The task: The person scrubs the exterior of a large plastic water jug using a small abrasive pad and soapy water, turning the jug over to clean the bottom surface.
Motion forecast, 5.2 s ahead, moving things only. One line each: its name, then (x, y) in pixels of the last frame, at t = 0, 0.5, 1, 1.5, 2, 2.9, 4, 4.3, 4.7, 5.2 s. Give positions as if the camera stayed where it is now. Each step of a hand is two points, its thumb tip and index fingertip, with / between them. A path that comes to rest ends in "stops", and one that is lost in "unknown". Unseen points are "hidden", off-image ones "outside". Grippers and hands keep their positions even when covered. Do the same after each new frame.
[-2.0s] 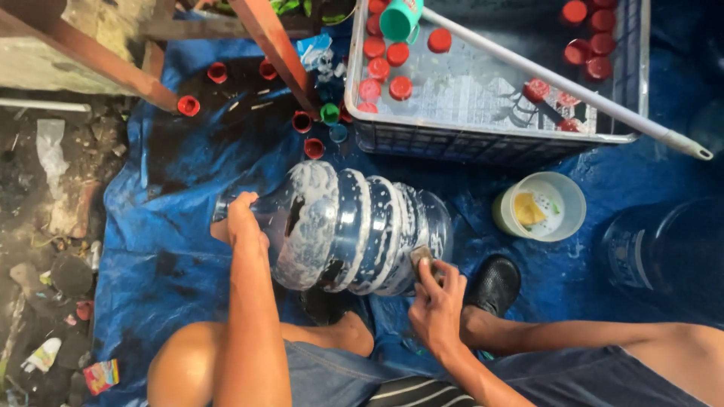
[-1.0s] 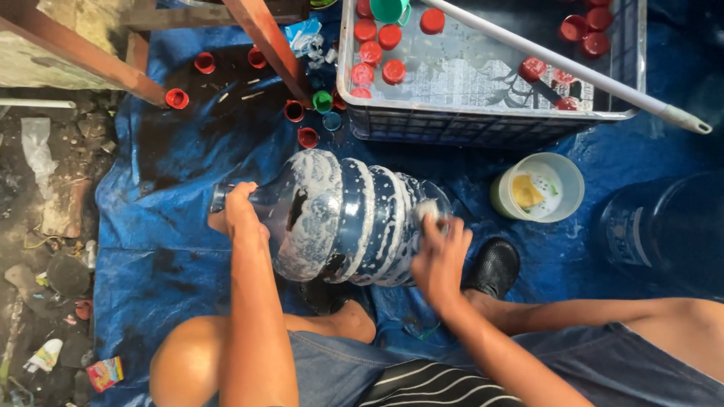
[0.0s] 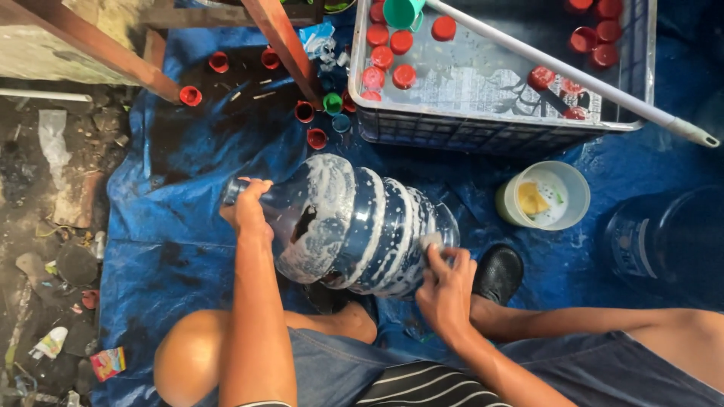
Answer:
large clear blue water jug: (348, 225) (345, 220) (338, 224) (343, 222) (342, 221) (337, 226) (351, 207) stops
small scrubbing brush: (433, 248) (425, 246) (433, 234) (436, 231) (425, 237) (426, 208) (532, 180) (435, 199) (428, 193) (433, 202)
left hand: (278, 183)/(255, 183) (253, 156)/(229, 187) (264, 175)/(244, 169) (264, 182)/(241, 178) (261, 182)/(241, 178) (262, 189)/(241, 182) (261, 163)/(239, 171) (262, 163)/(238, 169) (265, 167)/(242, 169) (272, 166)/(248, 165)
right hand: (428, 275)/(428, 249) (423, 271)/(422, 246) (426, 254)/(432, 230) (430, 254)/(434, 227) (420, 269)/(418, 238) (429, 229)/(422, 197) (524, 192)/(524, 181) (436, 224)/(436, 196) (429, 217)/(427, 188) (432, 223)/(427, 190)

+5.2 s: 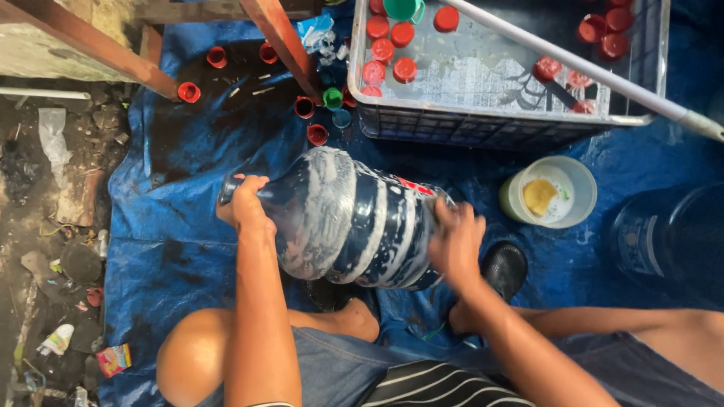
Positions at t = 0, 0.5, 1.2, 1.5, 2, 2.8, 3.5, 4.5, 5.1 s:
large clear blue water jug: (348, 219) (375, 223) (472, 221) (457, 227) (388, 228) (372, 210) (386, 200) (387, 197) (399, 207)
small scrubbing brush: (439, 213) (524, 195) (599, 127) (551, 116) (475, 135) (555, 177) (437, 235) (421, 252) (485, 189)
left hand: (271, 178)/(246, 177) (271, 174)/(250, 165) (305, 134)/(303, 136) (313, 141)/(307, 141) (293, 155)/(263, 108) (378, 180)/(360, 133) (439, 201)/(402, 119) (445, 193)/(388, 116) (424, 191)/(404, 132)
right hand: (438, 235)/(432, 201) (525, 205)/(536, 181) (617, 141)/(597, 120) (572, 133)/(558, 106) (492, 146)/(496, 110) (574, 181)/(561, 169) (466, 263)/(448, 238) (451, 296)/(429, 260) (512, 219)/(481, 190)

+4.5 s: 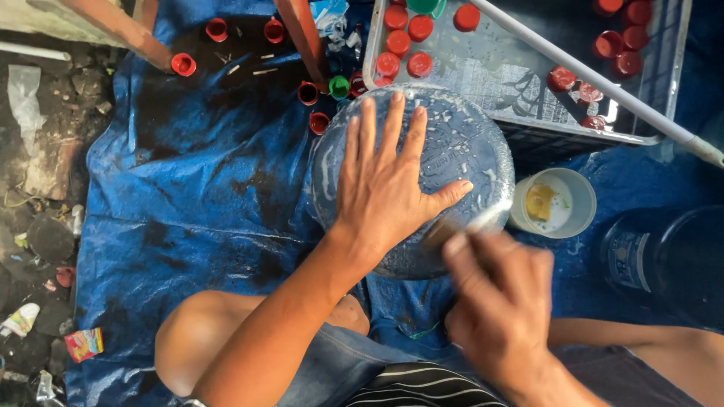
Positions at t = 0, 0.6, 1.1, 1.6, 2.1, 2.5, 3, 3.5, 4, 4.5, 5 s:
large clear blue water jug: (409, 183) (421, 194) (428, 200) (425, 199) (417, 184) (417, 181) (419, 180) (414, 177) stops
small scrubbing brush: (446, 235) (507, 183) (437, 252) (483, 209) (489, 231) (464, 242) (503, 199) (461, 257) (502, 231) (467, 260) (458, 270)
left hand: (467, 184)/(418, 105) (448, 180)/(432, 122) (448, 181)/(446, 132) (451, 183)/(443, 130) (455, 184)/(419, 109) (452, 181)/(416, 110) (455, 178)/(415, 109) (446, 171)/(405, 106) (442, 164)/(400, 104) (444, 173)/(403, 106) unknown
right hand: (470, 278)/(454, 243) (529, 212)/(504, 183) (467, 294)/(440, 255) (454, 310)/(485, 212) (495, 264)/(499, 237) (486, 272)/(472, 247) (528, 228)/(505, 201) (466, 271)/(468, 261) (489, 247)/(509, 233) (476, 265)/(467, 265) (465, 294)/(452, 286)

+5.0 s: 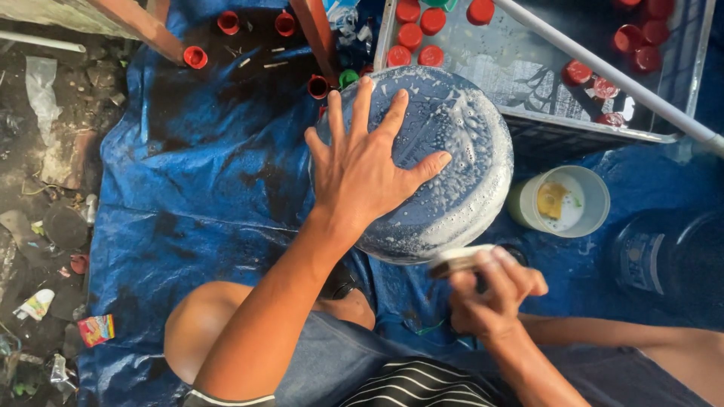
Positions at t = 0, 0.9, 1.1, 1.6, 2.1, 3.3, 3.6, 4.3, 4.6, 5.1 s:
large clear blue water jug: (416, 168) (419, 169) (420, 171) (424, 173) (422, 175) (424, 178) (428, 177) (427, 185) (427, 181) (419, 170)
small scrubbing brush: (462, 261) (509, 183) (442, 229) (539, 172) (493, 259) (584, 196) (594, 190) (529, 176) (499, 196) (498, 244)
right hand: (468, 285)/(455, 277) (544, 240)/(509, 185) (479, 287)/(449, 229) (553, 208)/(545, 169) (493, 270)/(494, 264) (597, 205)/(593, 191) (599, 215)/(606, 177) (562, 240)/(525, 185) (520, 259)/(500, 203) (487, 267)/(499, 254)

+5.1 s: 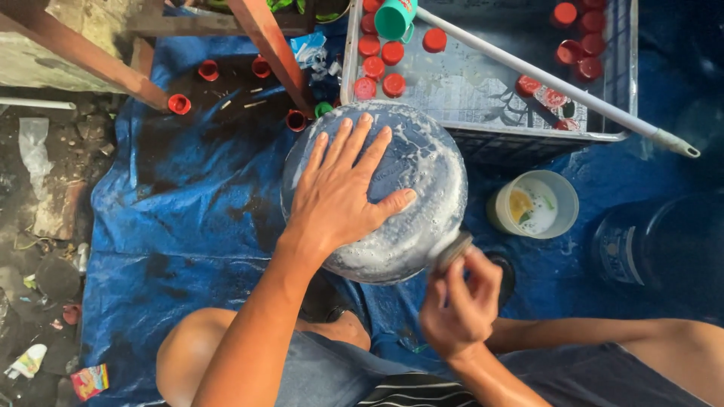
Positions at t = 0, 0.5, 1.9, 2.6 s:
large clear blue water jug: (374, 192) (373, 193) (387, 210) (372, 202)
small scrubbing brush: (452, 252) (475, 226) (478, 185) (472, 225)
left hand: (410, 193)/(386, 128) (408, 194)/(387, 130) (412, 202)/(421, 158) (405, 197)/(400, 146)
right hand: (446, 275)/(453, 261) (478, 247)/(478, 228) (509, 214)/(476, 192) (470, 252)/(477, 231)

